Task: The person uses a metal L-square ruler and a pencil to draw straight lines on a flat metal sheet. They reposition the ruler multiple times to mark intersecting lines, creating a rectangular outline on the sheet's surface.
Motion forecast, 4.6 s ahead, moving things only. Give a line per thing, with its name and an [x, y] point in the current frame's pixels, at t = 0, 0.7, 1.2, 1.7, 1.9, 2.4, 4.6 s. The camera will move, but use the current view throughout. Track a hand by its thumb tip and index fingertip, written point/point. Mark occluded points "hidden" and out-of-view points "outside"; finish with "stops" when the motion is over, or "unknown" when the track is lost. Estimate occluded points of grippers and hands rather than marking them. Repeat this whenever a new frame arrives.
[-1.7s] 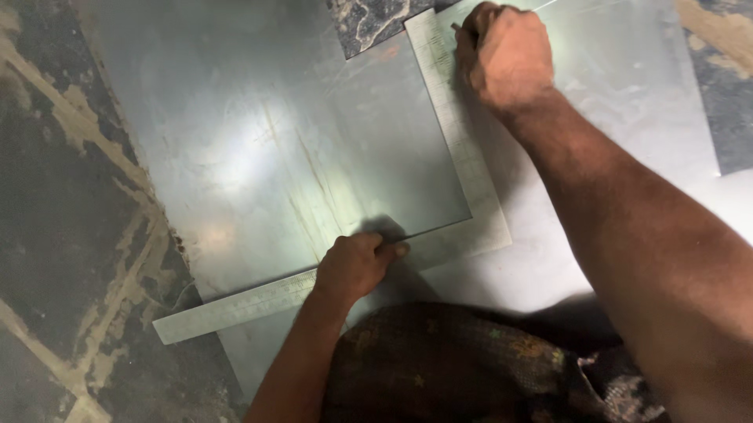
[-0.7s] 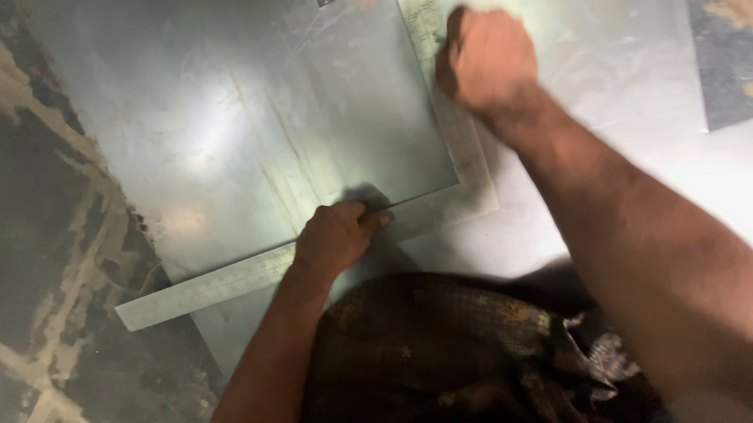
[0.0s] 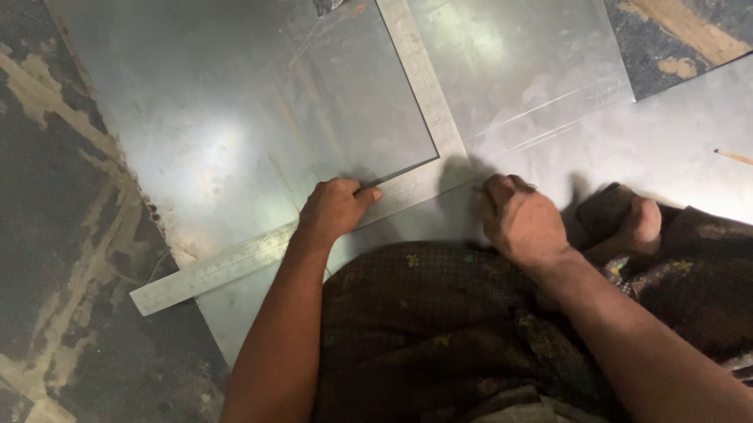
metal L-square ruler: [412, 186] [403, 194] [404, 195] [404, 195] [403, 195] [402, 196] [411, 201]
right hand: [489, 209]/[489, 193] [463, 231]/[463, 207] [464, 233]/[457, 211] [471, 235]/[461, 213] [462, 232]/[462, 212] [459, 229]/[462, 210] [412, 73]/[428, 72]

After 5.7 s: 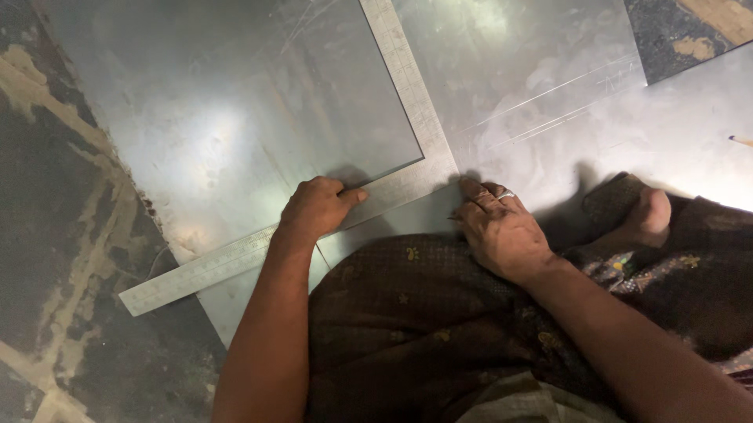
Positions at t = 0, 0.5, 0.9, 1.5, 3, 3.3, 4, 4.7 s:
metal L-square ruler: [398, 187] [399, 188] [399, 187] [399, 188] [401, 196] [405, 200] [404, 195] [395, 189]
right hand: [489, 239]/[466, 218] [470, 235]/[457, 212] [462, 224]/[464, 207] [462, 224]/[458, 206] unknown

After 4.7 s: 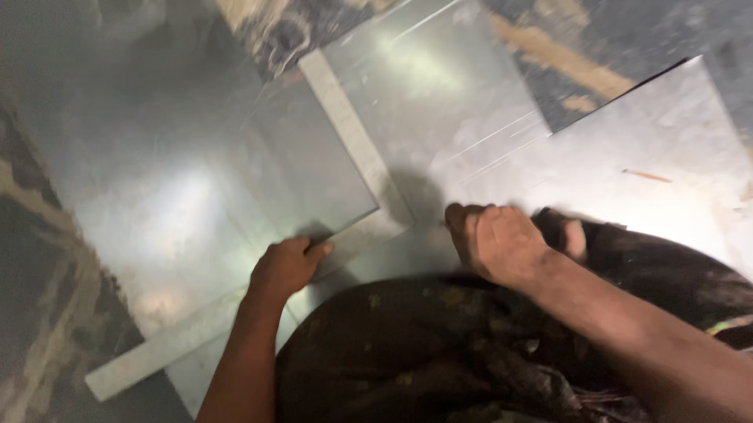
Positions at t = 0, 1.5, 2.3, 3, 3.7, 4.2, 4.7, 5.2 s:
metal L-square ruler: [359, 239] [434, 181] [436, 180] [436, 181] [439, 179] [443, 178] [445, 175] [452, 175]
small pencil-like scriber: hidden hidden hidden hidden [525, 225] [535, 198] [560, 181] [567, 177]
left hand: [330, 246]/[311, 258] [425, 216]/[408, 163] [425, 219]/[407, 163] [423, 217]/[407, 164] [423, 215]/[413, 160] [433, 213]/[419, 154] [438, 210]/[424, 151] [442, 210]/[426, 148]
right hand: [488, 239]/[480, 219] [512, 217]/[498, 202] [512, 218]/[489, 198] [512, 221]/[496, 204] [532, 235]/[527, 227] [558, 207]/[564, 189] [575, 185]/[589, 177] [583, 177]/[579, 181]

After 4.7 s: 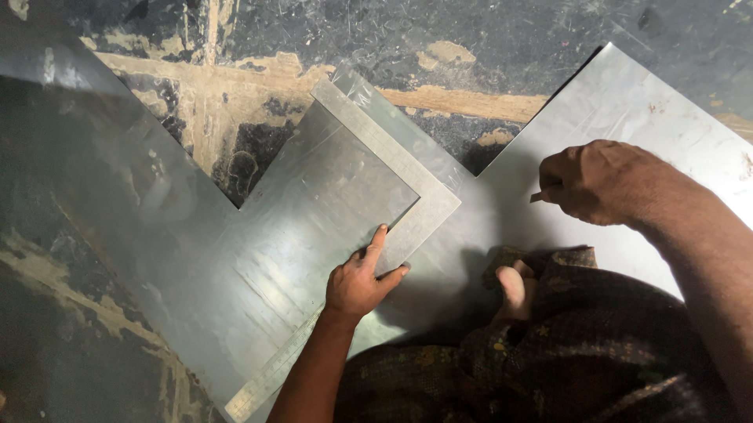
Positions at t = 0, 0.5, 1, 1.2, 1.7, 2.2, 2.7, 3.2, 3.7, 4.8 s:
metal L-square ruler: [409, 230] [415, 228] [417, 226] [417, 228] [421, 226] [422, 220] [422, 220] [421, 221] [421, 220] [431, 222]
left hand: [412, 265]/[383, 215] [414, 265]/[384, 212] [413, 267]/[384, 213] [414, 266]/[384, 212] [418, 267]/[388, 212] [425, 256]/[392, 202] [425, 256]/[391, 202] [424, 255]/[390, 200] [422, 256]/[391, 202] [432, 257]/[400, 204]
right hand: [551, 200]/[575, 181] [555, 191]/[559, 191] [546, 190]/[565, 191] [549, 190]/[566, 191] [547, 194]/[553, 195] [542, 192]/[546, 195] [537, 191]/[545, 193] [540, 192]/[544, 192] [538, 191]/[544, 192] [346, 64]/[359, 66]

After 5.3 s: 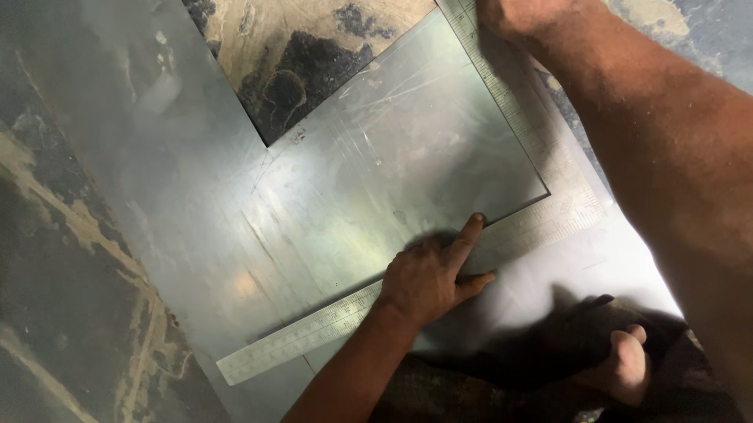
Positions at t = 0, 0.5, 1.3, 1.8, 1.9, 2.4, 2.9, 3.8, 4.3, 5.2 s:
metal L-square ruler: [520, 231] [525, 233] [505, 234] [490, 234] [488, 233] [488, 233] [489, 232] [487, 234] [488, 234] [494, 236]
left hand: [493, 280]/[475, 216] [491, 281]/[474, 214] [479, 280]/[461, 214] [465, 282]/[446, 215] stops

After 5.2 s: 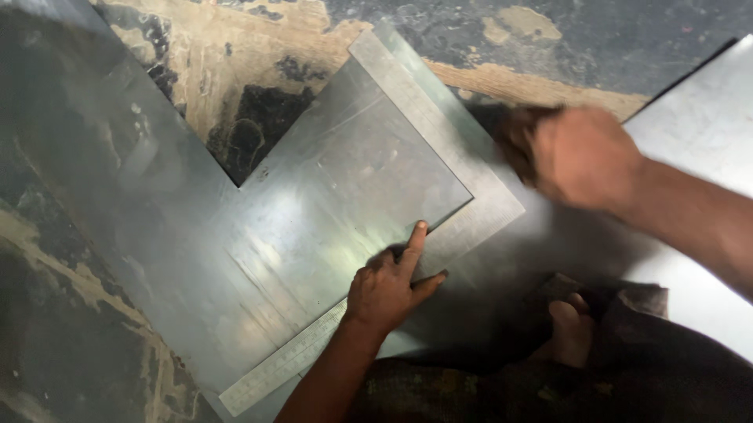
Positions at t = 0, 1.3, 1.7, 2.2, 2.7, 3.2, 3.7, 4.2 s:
metal L-square ruler: [459, 235] [474, 239] [474, 235] [475, 235] [478, 240] [461, 238] [449, 242] [448, 241]
left hand: [443, 280]/[418, 221] [451, 285]/[429, 225] [452, 283]/[428, 224] [455, 285]/[431, 224] [456, 289]/[433, 226] [448, 281]/[422, 223] [434, 286]/[410, 227] [433, 288]/[407, 227]
right hand: [549, 163]/[560, 165] [406, 96]/[428, 85] [600, 258]/[618, 248] [436, 79]/[459, 71] [412, 104]/[435, 92] [603, 279]/[571, 242] [582, 285]/[572, 256] [542, 298]/[530, 250]

